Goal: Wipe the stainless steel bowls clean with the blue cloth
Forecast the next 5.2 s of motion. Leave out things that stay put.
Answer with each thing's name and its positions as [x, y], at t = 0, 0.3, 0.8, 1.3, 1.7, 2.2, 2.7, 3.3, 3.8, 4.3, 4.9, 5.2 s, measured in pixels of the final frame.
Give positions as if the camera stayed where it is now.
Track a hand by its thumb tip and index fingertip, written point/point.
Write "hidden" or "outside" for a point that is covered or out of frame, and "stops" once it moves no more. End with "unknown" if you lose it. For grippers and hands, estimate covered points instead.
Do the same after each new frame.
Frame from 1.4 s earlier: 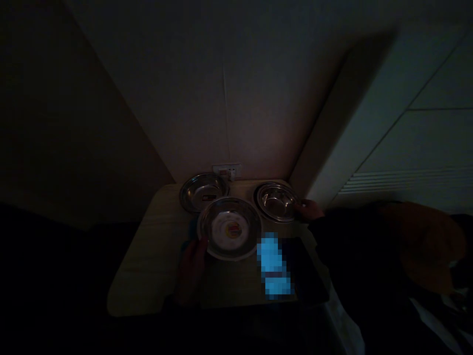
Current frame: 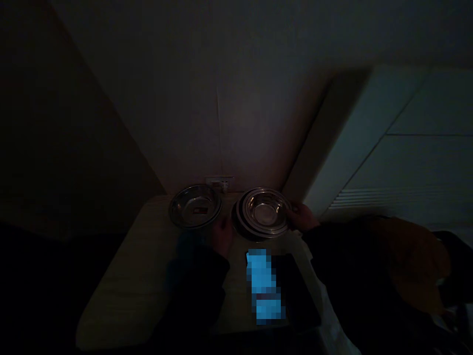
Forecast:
dark phone with photo wallpaper: [297, 290] [297, 290] [297, 290] [297, 290] [297, 290] [297, 290] [297, 290] [297, 290] [291, 285] [289, 283] [291, 284] [292, 285]
left hand: [232, 218]/[236, 221] [234, 215]/[237, 224] [235, 217]/[238, 221] [235, 218]/[236, 219] [236, 217]/[237, 217] [237, 216]/[237, 215] [238, 215]/[239, 212] [243, 248]/[239, 239] [250, 257]/[251, 251] [254, 257]/[255, 251] stops

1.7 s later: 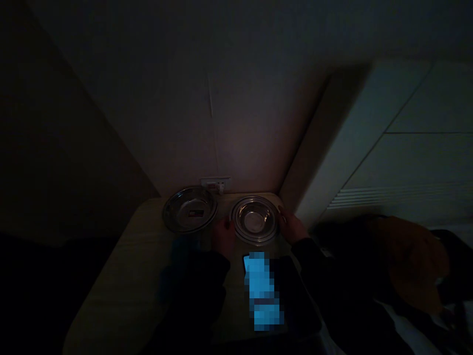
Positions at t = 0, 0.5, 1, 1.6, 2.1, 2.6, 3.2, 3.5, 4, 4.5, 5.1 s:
dark phone with photo wallpaper: [296, 298] [296, 298] [296, 298] [296, 298] [290, 289] [287, 288] [288, 289] [289, 290] stops
left hand: [233, 220]/[234, 220] [233, 219]/[234, 217] [235, 218]/[235, 215] [240, 252]/[235, 243] [248, 262]/[249, 254] [252, 262]/[252, 254] [253, 262]/[252, 254] [253, 262]/[253, 254] [254, 260]/[253, 254] [252, 256]/[250, 251] [252, 257]/[251, 253]
right hand: [277, 214]/[276, 207] [274, 215]/[272, 205] [278, 212]/[275, 206] [299, 276]/[302, 255] [285, 297]/[296, 270] [281, 289]/[294, 264] [280, 289]/[299, 264] [283, 289]/[299, 266] [303, 291]/[298, 267] [303, 291]/[297, 268] [300, 278]/[296, 265]

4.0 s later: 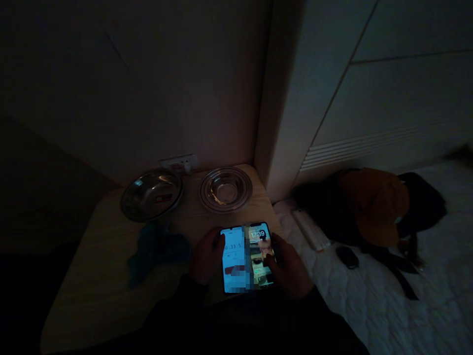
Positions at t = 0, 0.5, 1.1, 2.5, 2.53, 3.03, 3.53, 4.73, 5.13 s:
blue cloth: [155, 250] [155, 250] [155, 250] [155, 250] [155, 250] [155, 250] [166, 243] [147, 301] [141, 299]
phone with light timer screen: [235, 259] [237, 258] [236, 257] [231, 260] [231, 260] [212, 272] stops
left hand: [223, 235]/[224, 229] [222, 231]/[223, 226] [222, 232]/[223, 227] [215, 244]/[218, 237] [214, 245]/[217, 238] [167, 262]/[173, 253] [145, 265]/[136, 256] [108, 307]/[126, 296] [120, 309]/[131, 291]
right hand: [271, 254]/[268, 232] [272, 253]/[267, 233] [268, 243]/[267, 231] [265, 247]/[264, 230] [264, 247]/[263, 230] [241, 250]/[239, 233] [177, 249]/[182, 233] [131, 282]/[125, 278] [108, 320]/[106, 297]

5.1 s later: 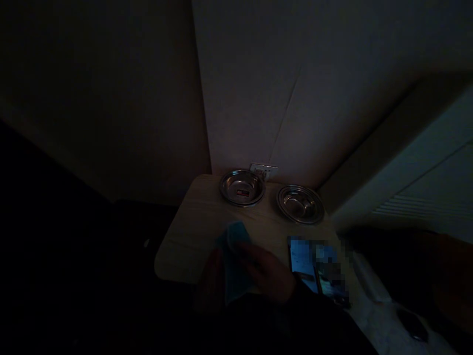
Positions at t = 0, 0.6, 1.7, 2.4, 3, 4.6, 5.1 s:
blue cloth: [236, 260] [255, 258] [253, 255] [253, 255] [253, 255] [257, 253] [273, 251]
steel bowl with dark sticker: [242, 187] [242, 187] [242, 187] [240, 187] [232, 180] [206, 256] [224, 250]
left hand: [231, 259]/[229, 252] [238, 246]/[237, 240] [239, 208]/[232, 204] [227, 192]/[227, 189] [215, 192]/[209, 185] [189, 270]/[187, 263] [201, 256]/[204, 254]
right hand: [245, 260]/[235, 245] [265, 233]/[256, 230] [266, 200]/[263, 199] [257, 187]/[259, 183] [255, 182]/[255, 179] [263, 233]/[259, 233] [282, 235]/[278, 230]

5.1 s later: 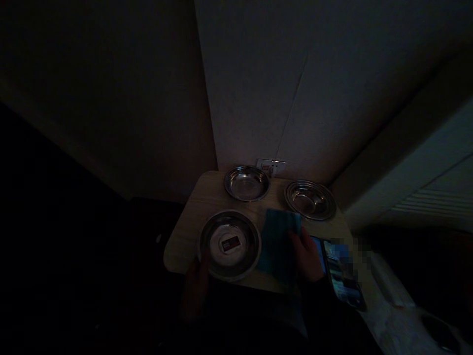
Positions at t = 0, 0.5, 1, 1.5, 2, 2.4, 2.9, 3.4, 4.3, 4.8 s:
blue cloth: [279, 247] [283, 247] [266, 249] [251, 255] [240, 257] [241, 253] [242, 255] [251, 253] [259, 255] [260, 255]
steel bowl with dark sticker: [230, 245] [231, 246] [236, 243] [235, 243] [234, 240] [234, 237] [238, 235] [237, 238] [237, 237] [241, 235]
left hand: [206, 250]/[209, 248] [208, 249]/[209, 247] [216, 250]/[218, 249] [212, 247]/[208, 238] [210, 241]/[210, 229] [211, 242]/[211, 229] [214, 246]/[211, 233] [213, 247]/[210, 233] [217, 249]/[209, 235] [221, 249]/[212, 234]
right hand: [289, 230]/[284, 226] [292, 240]/[289, 236] [273, 269]/[264, 250] [247, 276]/[242, 268] [226, 275]/[222, 270] [230, 270]/[228, 270] [232, 269]/[232, 271] [236, 270]/[238, 273] [254, 269]/[249, 267] [249, 268]/[246, 266]

